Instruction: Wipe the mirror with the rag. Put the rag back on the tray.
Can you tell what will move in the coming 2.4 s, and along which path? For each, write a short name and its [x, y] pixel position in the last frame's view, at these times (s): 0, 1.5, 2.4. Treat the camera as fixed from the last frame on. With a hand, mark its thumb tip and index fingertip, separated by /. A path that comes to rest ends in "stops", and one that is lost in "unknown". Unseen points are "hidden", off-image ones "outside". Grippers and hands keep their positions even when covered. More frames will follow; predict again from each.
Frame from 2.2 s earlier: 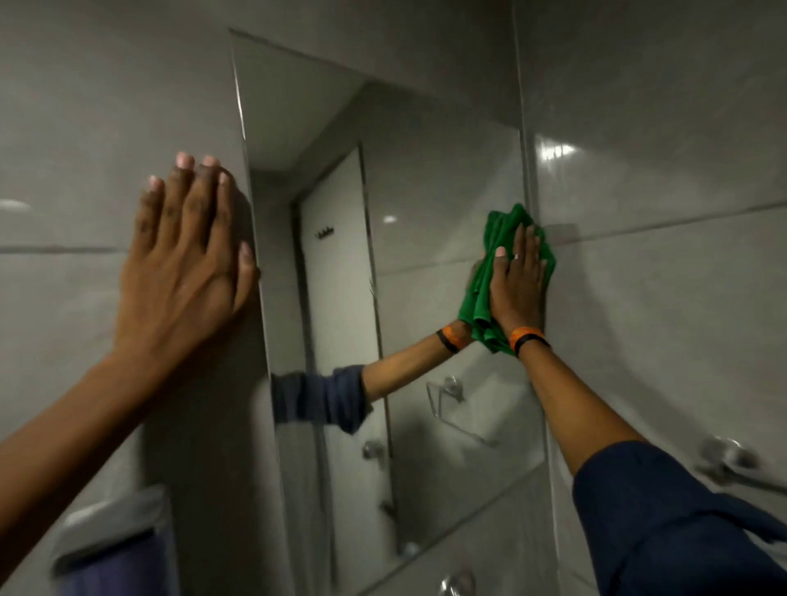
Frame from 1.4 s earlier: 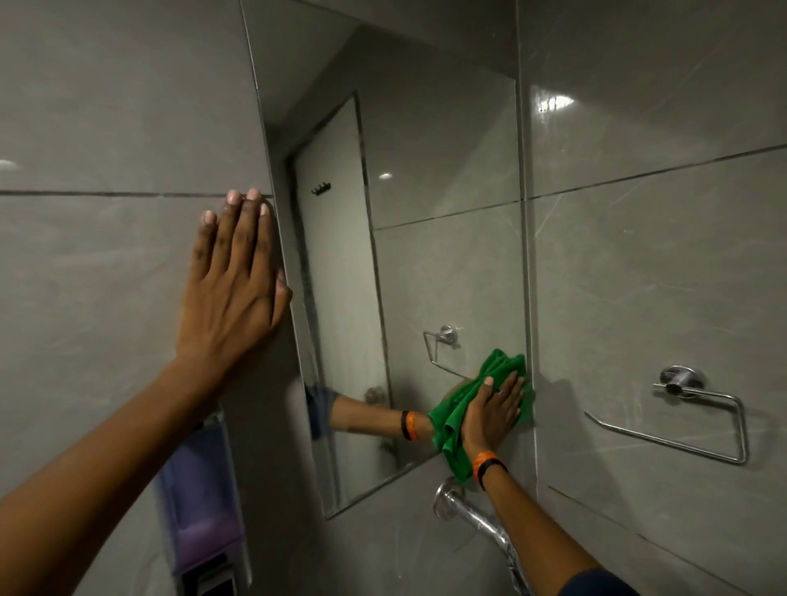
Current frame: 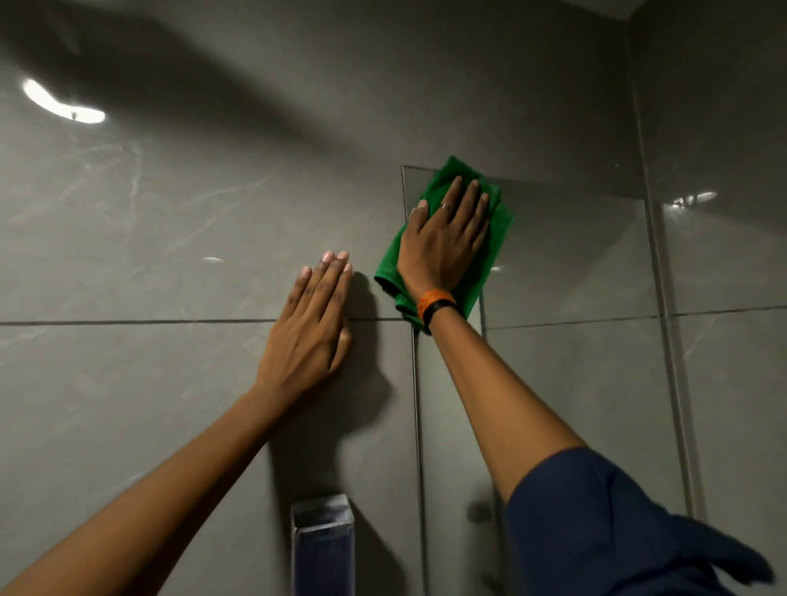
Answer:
green cloth rag: [444, 243] outside hidden
left hand: [345, 323]/[342, 267] outside unknown
right hand: [427, 203]/[465, 181] outside/[150, 532] unknown

